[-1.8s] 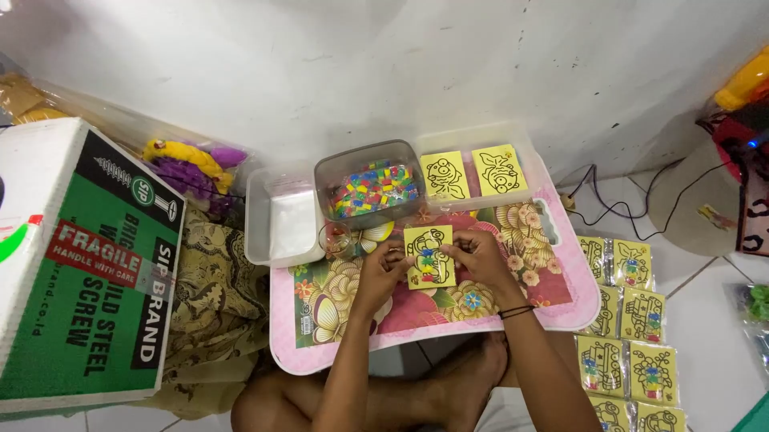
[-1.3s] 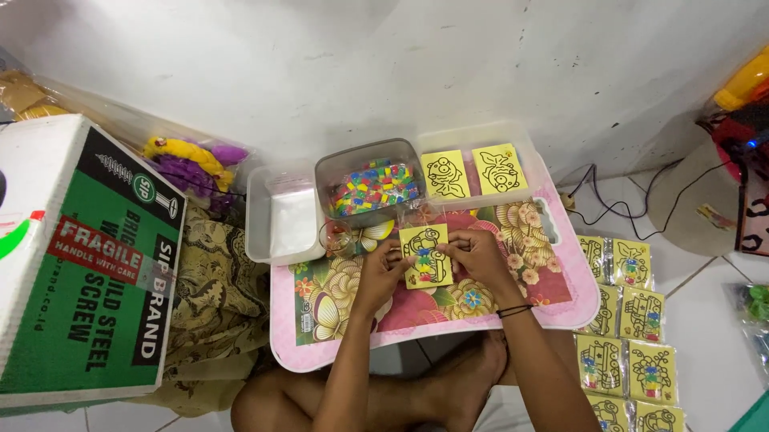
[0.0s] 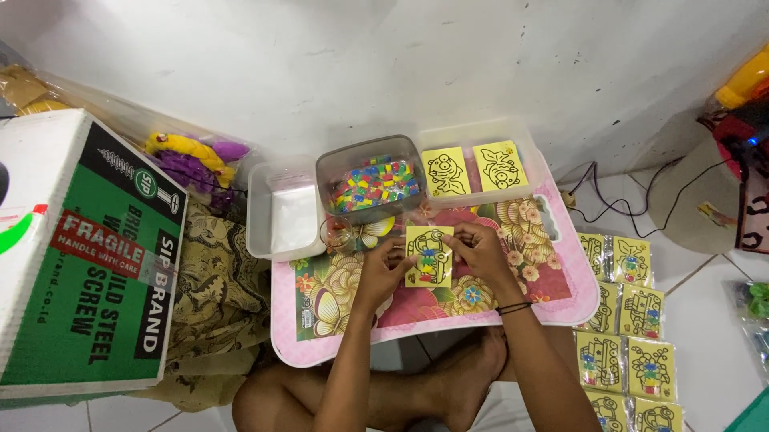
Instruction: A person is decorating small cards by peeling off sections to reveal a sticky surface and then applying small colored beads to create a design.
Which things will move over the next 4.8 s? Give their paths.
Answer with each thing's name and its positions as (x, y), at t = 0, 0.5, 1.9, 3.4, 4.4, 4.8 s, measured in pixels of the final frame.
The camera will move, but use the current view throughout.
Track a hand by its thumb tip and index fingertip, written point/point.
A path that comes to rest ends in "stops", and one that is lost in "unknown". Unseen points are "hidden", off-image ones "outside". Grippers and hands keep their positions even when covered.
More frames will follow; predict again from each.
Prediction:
bagged yellow vehicle card with beads: (429, 256) (428, 263) (427, 267) (427, 257) (575, 252) (676, 321)
left hand: (417, 257)/(413, 242) (401, 245)/(386, 221) (400, 243)/(405, 243) (403, 248)/(407, 255) (404, 255)/(406, 254) (399, 255)/(396, 253)
right hand: (445, 238)/(444, 240) (443, 242)/(446, 245) (444, 242)/(442, 235) (441, 243)/(447, 249) (602, 242)/(597, 245) (708, 324)/(711, 322)

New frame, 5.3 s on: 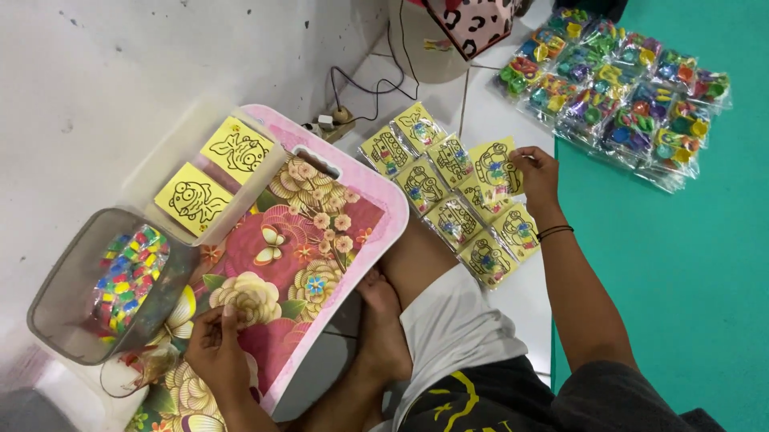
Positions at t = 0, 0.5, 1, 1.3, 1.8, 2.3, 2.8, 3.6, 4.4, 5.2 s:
bagged yellow vehicle card with beads: (496, 169) (427, 141) (383, 137) (380, 147) (391, 140) (392, 136) (387, 154) stops
left hand: (229, 311)/(228, 309) (233, 310)/(233, 311) (233, 308)/(233, 310) (233, 306)/(234, 309) (237, 304)/(238, 307) (244, 301)/(243, 305) (231, 306)/(234, 305) (231, 319)/(237, 314) (106, 365)/(85, 361) outside
right hand: (514, 158)/(512, 154) (438, 129)/(438, 127) (393, 127)/(395, 128) (390, 137)/(391, 131) (380, 154)/(376, 136) (378, 166)/(368, 132) (362, 111)/(367, 74) (233, 284)/(226, 278) (234, 281)/(231, 277) (235, 277)/(232, 272)

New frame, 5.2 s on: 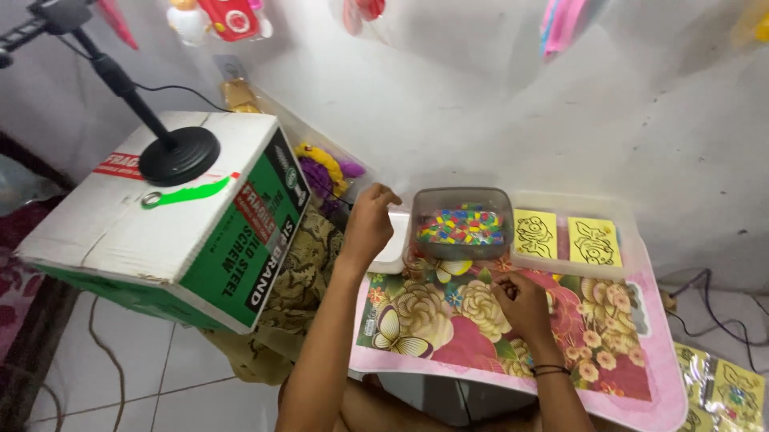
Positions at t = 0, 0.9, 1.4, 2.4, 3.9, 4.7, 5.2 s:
yellow fish card: (594, 242) (594, 242) (594, 242) (594, 242) (594, 242) (585, 233) (570, 269)
left hand: (382, 211)/(397, 205) (476, 293)/(496, 281) (486, 280)/(489, 274) (478, 283)/(476, 288) stops
right hand: (494, 290)/(494, 285) (525, 280)/(523, 276) (531, 280)/(530, 276) (535, 281)/(527, 293) (601, 239)/(603, 234) (598, 226)/(601, 227) (605, 285)/(583, 264)

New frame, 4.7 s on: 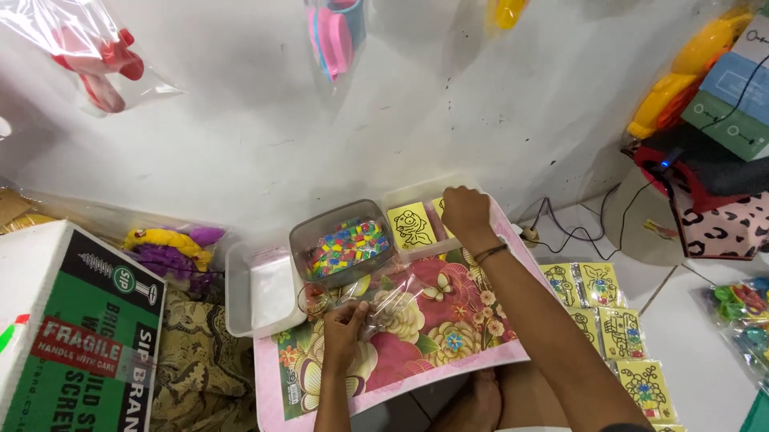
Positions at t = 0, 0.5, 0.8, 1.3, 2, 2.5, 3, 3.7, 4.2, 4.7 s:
yellow fish card: (445, 216) (440, 259) (444, 267) (453, 273) (425, 297) (419, 296) (402, 296) (389, 299) (383, 305) (383, 307)
clear plastic sleeve: (388, 302) (390, 302) (390, 300) (395, 301) (410, 300) (412, 298) (407, 294) (401, 296) (399, 302) (399, 304)
left hand: (365, 305)/(372, 309) (368, 305)/(374, 315) (370, 308)/(374, 317) (375, 308)/(377, 317) (388, 317)/(386, 330) (383, 312)/(384, 307) (383, 314)/(380, 303) (382, 314)/(378, 300) (386, 316)/(378, 306) (383, 316)/(376, 307)
right hand: (452, 206)/(455, 206) (472, 260)/(450, 248) (455, 271)/(467, 240) (469, 267)/(472, 251) (444, 285)/(441, 276) (430, 296)/(434, 275) (435, 288)/(433, 273) (431, 296)/(424, 287) (428, 303)/(418, 296) (431, 293)/(432, 265)

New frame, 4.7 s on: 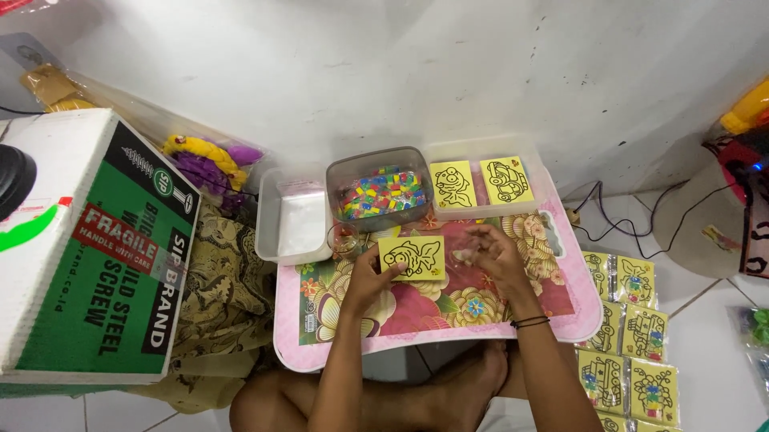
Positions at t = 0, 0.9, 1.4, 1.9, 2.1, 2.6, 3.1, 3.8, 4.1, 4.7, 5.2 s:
left hand: (408, 267)/(401, 257) (407, 262)/(404, 273) (408, 259)/(400, 277) (396, 255)/(399, 265) (393, 256)/(398, 263) (395, 258)/(396, 271) stops
right hand: (460, 253)/(465, 226) (448, 255)/(456, 264) (445, 263)/(454, 266) (486, 223)/(478, 221) (502, 207)/(496, 205) (380, 187)/(391, 203) (366, 194)/(395, 211) (362, 195)/(394, 200) (364, 197)/(397, 206) (365, 194)/(394, 212) (365, 197)/(397, 215)

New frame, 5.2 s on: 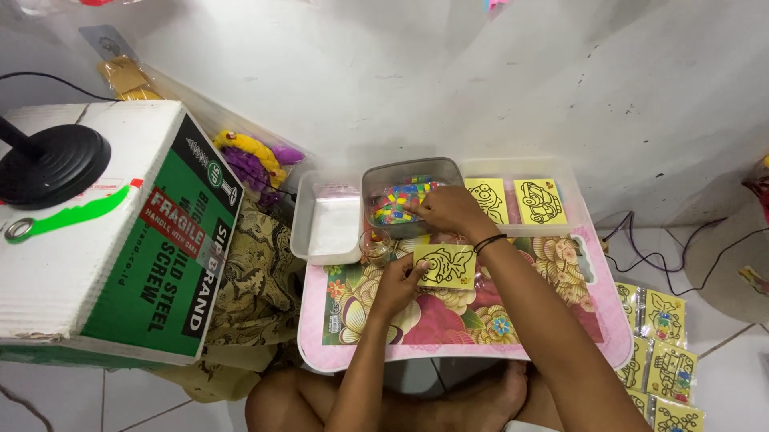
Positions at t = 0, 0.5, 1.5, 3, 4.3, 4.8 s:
small packet of colored beads: (419, 209) (429, 200) (436, 210) (514, 253) stops
right hand: (407, 203)/(434, 223) (418, 209)/(425, 208) (435, 230)/(424, 212) (508, 258)/(508, 250) (513, 258)/(515, 251) (513, 259)/(516, 248)

